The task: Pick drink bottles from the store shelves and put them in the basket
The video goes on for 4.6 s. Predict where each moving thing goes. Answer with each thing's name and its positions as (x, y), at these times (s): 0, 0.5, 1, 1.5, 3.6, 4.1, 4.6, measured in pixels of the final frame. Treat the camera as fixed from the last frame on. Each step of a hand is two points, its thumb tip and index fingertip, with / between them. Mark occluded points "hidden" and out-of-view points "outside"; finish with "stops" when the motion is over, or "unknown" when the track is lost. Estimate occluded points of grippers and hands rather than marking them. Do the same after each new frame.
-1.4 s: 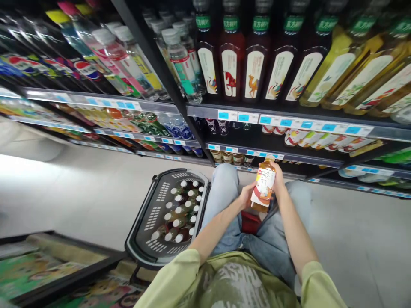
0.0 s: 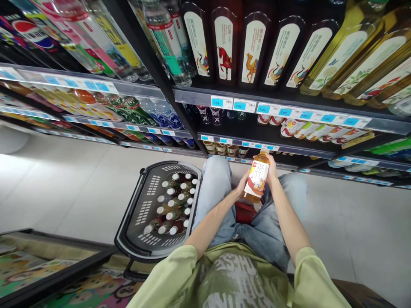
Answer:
left hand: (254, 171)/(264, 181) (261, 180)/(258, 175) unknown
right hand: (265, 152)/(259, 156) (251, 162)/(257, 159) (264, 157)/(260, 155) (255, 159)/(258, 157) stops

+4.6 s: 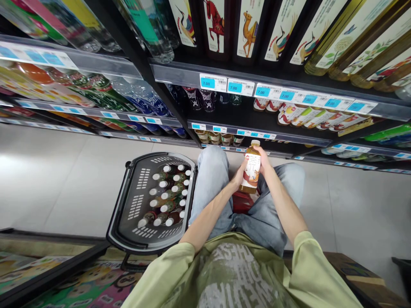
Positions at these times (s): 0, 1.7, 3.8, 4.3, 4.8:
amber tea bottle with white label: (251, 169) (255, 169) (256, 191) (244, 200) (242, 216)
left hand: (248, 159)/(256, 163) (262, 173)/(256, 165) (266, 191)/(260, 182) (248, 203)/(251, 185) (245, 201)/(240, 190)
right hand: (253, 146)/(251, 148) (253, 152)/(254, 147) (264, 174)/(266, 167) (228, 217)/(238, 202) unknown

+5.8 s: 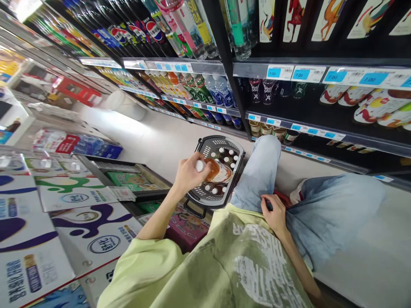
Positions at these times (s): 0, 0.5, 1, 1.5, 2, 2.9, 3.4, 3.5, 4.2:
amber tea bottle with white label: (215, 171) (212, 176) (216, 176) (216, 178) (217, 176) (217, 177) stops
left hand: (209, 163)/(203, 164) (208, 170)/(204, 170) (210, 171)/(207, 171) (214, 174)/(211, 173) (218, 172)/(214, 170) (219, 176)/(216, 174) (220, 180)/(216, 177) (221, 180)/(216, 177) (222, 177)/(219, 174)

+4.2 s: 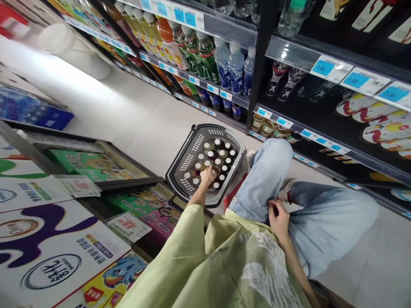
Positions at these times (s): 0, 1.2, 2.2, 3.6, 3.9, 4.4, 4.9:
purple sports drink bottle: (290, 84) (290, 84) (290, 84) (290, 84) (290, 84) (287, 93) (288, 91)
left hand: (216, 173)/(212, 169) (216, 179)/(212, 175) (291, 160)/(291, 158) (298, 144)/(296, 143) (303, 141)/(303, 140) (294, 92)/(292, 83) (299, 79)/(298, 72)
right hand: (271, 204)/(267, 204) (271, 201)/(267, 201) (313, 182)/(309, 177) (298, 174)/(296, 170) (292, 171)/(290, 166) (288, 169)/(287, 164) (287, 168)/(286, 164)

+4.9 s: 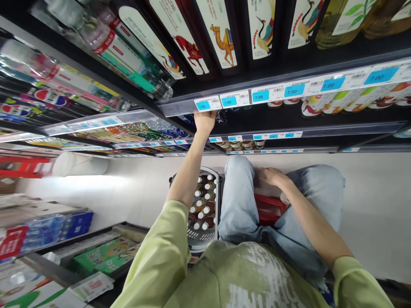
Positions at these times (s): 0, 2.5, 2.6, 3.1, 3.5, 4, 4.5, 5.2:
purple sports drink bottle: (217, 117) (240, 251) (240, 246) (240, 249) (242, 247) (252, 237) (252, 236) (240, 239)
left hand: (216, 108)/(213, 101) (222, 258)/(249, 228) (219, 254)/(247, 228) (225, 253)/(248, 228) (228, 255)/(247, 228) (238, 246)/(251, 227) (240, 256)/(247, 229) (235, 264)/(229, 226)

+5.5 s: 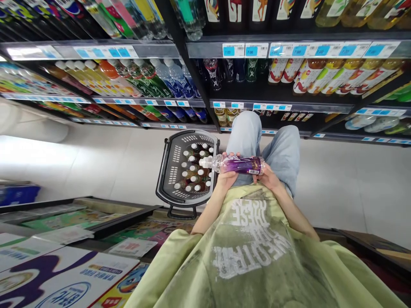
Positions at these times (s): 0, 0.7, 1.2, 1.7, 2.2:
purple sports drink bottle: (236, 164) (236, 164) (240, 166) (241, 170) (212, 169)
left hand: (236, 171)/(229, 152) (235, 165)/(229, 154) (237, 173)/(231, 155) (232, 170)/(232, 154) (189, 156)/(192, 151)
right hand: (261, 169)/(251, 158) (261, 171)/(254, 155) (248, 176)/(255, 161) (256, 169)/(252, 188) (230, 184)/(234, 164)

